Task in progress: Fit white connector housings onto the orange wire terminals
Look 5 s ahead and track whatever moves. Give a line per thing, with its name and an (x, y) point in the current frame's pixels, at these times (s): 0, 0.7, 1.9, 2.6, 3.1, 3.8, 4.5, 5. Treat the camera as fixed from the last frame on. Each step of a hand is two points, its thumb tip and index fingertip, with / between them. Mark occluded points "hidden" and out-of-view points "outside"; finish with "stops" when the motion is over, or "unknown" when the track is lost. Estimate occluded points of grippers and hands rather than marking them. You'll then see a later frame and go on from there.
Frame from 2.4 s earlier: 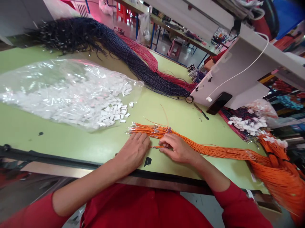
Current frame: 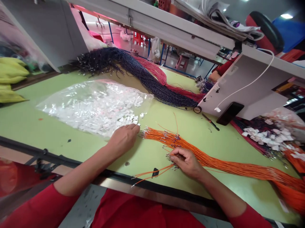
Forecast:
white connector housing: hidden (165, 153) hidden (164, 166) stops
left hand: (134, 133)/(137, 135) (168, 151)/(167, 151) (168, 163)/(170, 168) (170, 156)/(170, 158) (170, 154)/(169, 159) (168, 154)/(167, 159) (138, 125)/(138, 127) (148, 133)/(147, 135)

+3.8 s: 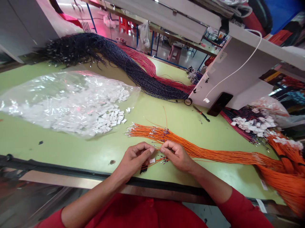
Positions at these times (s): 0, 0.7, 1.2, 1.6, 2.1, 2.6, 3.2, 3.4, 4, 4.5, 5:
white connector housing: hidden hidden (132, 128) (153, 146) (154, 148) (157, 151) (154, 163) (151, 169) stops
left hand: (155, 149)/(155, 153) (123, 121)/(124, 123) (133, 129)/(134, 130) (155, 145)/(155, 143) (157, 146)/(155, 149) (160, 150)/(156, 151) (153, 163)/(153, 167) (149, 149)/(153, 149) (151, 148)/(152, 151) (153, 147)/(154, 151) (144, 132)/(147, 135)
right hand: (160, 149)/(162, 154) (157, 151)/(160, 154) (158, 150)/(158, 152) (160, 150)/(162, 152) (160, 150)/(162, 152) (160, 153)/(160, 154) (161, 145)/(160, 148) (160, 144)/(161, 148) (157, 148)/(156, 145) (159, 146)/(160, 149) (159, 147)/(161, 149)

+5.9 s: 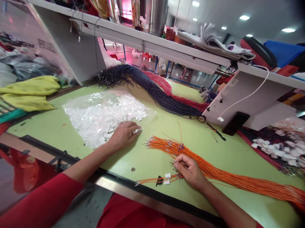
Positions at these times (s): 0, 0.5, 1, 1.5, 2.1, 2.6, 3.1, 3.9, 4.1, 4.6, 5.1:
small bunch of orange wires: (178, 172) (179, 172) (180, 173) (180, 173) (180, 173) (180, 175) (179, 173) (179, 174) (179, 174) (180, 164) (181, 168)
white connector housing: (168, 175) (168, 175) (168, 175) (168, 175) (168, 175) (168, 175) (168, 175) (168, 175) (168, 175) (169, 167) (170, 171)
white connector housing: (166, 182) (166, 182) (166, 182) (166, 182) (166, 182) (166, 182) (166, 182) (166, 182) (166, 182) (168, 172) (169, 175)
white connector housing: (136, 130) (153, 140) (173, 160) (173, 161) (173, 162) (173, 165) (166, 170) (165, 171) (166, 171) (168, 157) (167, 160)
handful of white connector housings: hidden hidden hidden hidden hidden hidden hidden (143, 149) (140, 158) (143, 155) (143, 155)
left hand: (139, 132)/(141, 129) (155, 143)/(152, 144) (175, 160)/(170, 161) (174, 160)/(170, 161) (175, 162)/(170, 163) (176, 164)/(172, 165) (142, 134)/(142, 132) (147, 150)/(147, 144) (140, 141)/(144, 137) (143, 142)/(143, 143) (143, 140)/(145, 141)
right hand: (174, 163)/(176, 166) (175, 162)/(179, 163) (176, 162)/(178, 165) (175, 164)/(179, 167) (175, 165)/(178, 167) (175, 166)/(177, 169) (175, 161)/(175, 163) (174, 164)/(173, 166) (175, 163)/(173, 166) (176, 152)/(175, 155) (176, 158)/(175, 158)

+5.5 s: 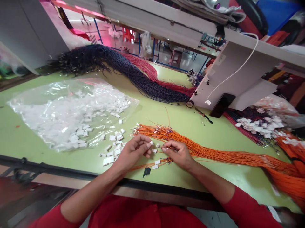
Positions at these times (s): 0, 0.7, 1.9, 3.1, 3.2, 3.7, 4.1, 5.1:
white connector housing: (152, 143) (159, 150) (165, 148) (156, 146) stops
white connector housing: hidden hidden hidden (157, 150) (157, 151) (158, 154) (157, 157) (154, 159)
left hand: (153, 143)/(151, 143) (161, 147)/(159, 152) (159, 153)/(162, 150) (159, 153)/(158, 151) (159, 154)/(158, 152) (158, 155)/(161, 155) (157, 158)/(161, 158) (132, 144)/(132, 143)
right hand: (162, 148)/(161, 150) (163, 151)/(164, 151) (165, 150)/(165, 149) (162, 153)/(162, 154) (163, 152)/(163, 154) (162, 155)/(162, 157) (160, 155)/(160, 157) (162, 154)/(163, 155)

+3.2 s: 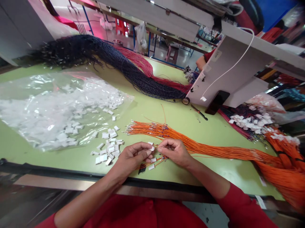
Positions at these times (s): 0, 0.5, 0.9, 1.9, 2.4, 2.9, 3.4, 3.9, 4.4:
white connector housing: (152, 167) (152, 167) (152, 167) (152, 167) (152, 167) (152, 167) (152, 167) (152, 171) (152, 174)
white connector housing: (152, 148) (154, 151) (152, 154) (149, 156) hidden hidden hidden hidden hidden
left hand: (154, 151)/(153, 149) (153, 152)/(156, 152) (153, 155)/(156, 155) (126, 141)/(127, 140) (154, 146)/(151, 149) (157, 148)/(155, 149) (157, 151)/(157, 151) (153, 150)/(159, 149) (153, 161)/(159, 159)
right hand: (158, 149)/(159, 151) (157, 152)/(157, 154) (156, 152)/(155, 154) (157, 151)/(158, 152) (157, 150)/(160, 151) (159, 151)/(161, 152) (159, 152)/(159, 154) (163, 136)/(159, 138) (160, 130)/(162, 119)

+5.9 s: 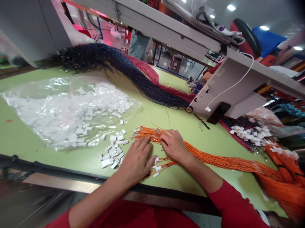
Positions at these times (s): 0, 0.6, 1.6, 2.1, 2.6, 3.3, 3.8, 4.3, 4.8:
left hand: (154, 155)/(153, 147) (154, 155)/(153, 146) (149, 154)/(154, 156) (152, 155)/(156, 151) (151, 154)/(153, 156) (151, 154)/(157, 152) (150, 155)/(155, 156) (150, 155)/(155, 155) (150, 155)/(156, 148)
right hand: (161, 140)/(161, 143) (161, 143)/(161, 143) (161, 143)/(162, 145) (164, 145)/(164, 148) (161, 144)/(163, 148) (164, 140)/(166, 142) (163, 142)/(165, 146) (163, 143)/(165, 146) (162, 148)/(165, 148)

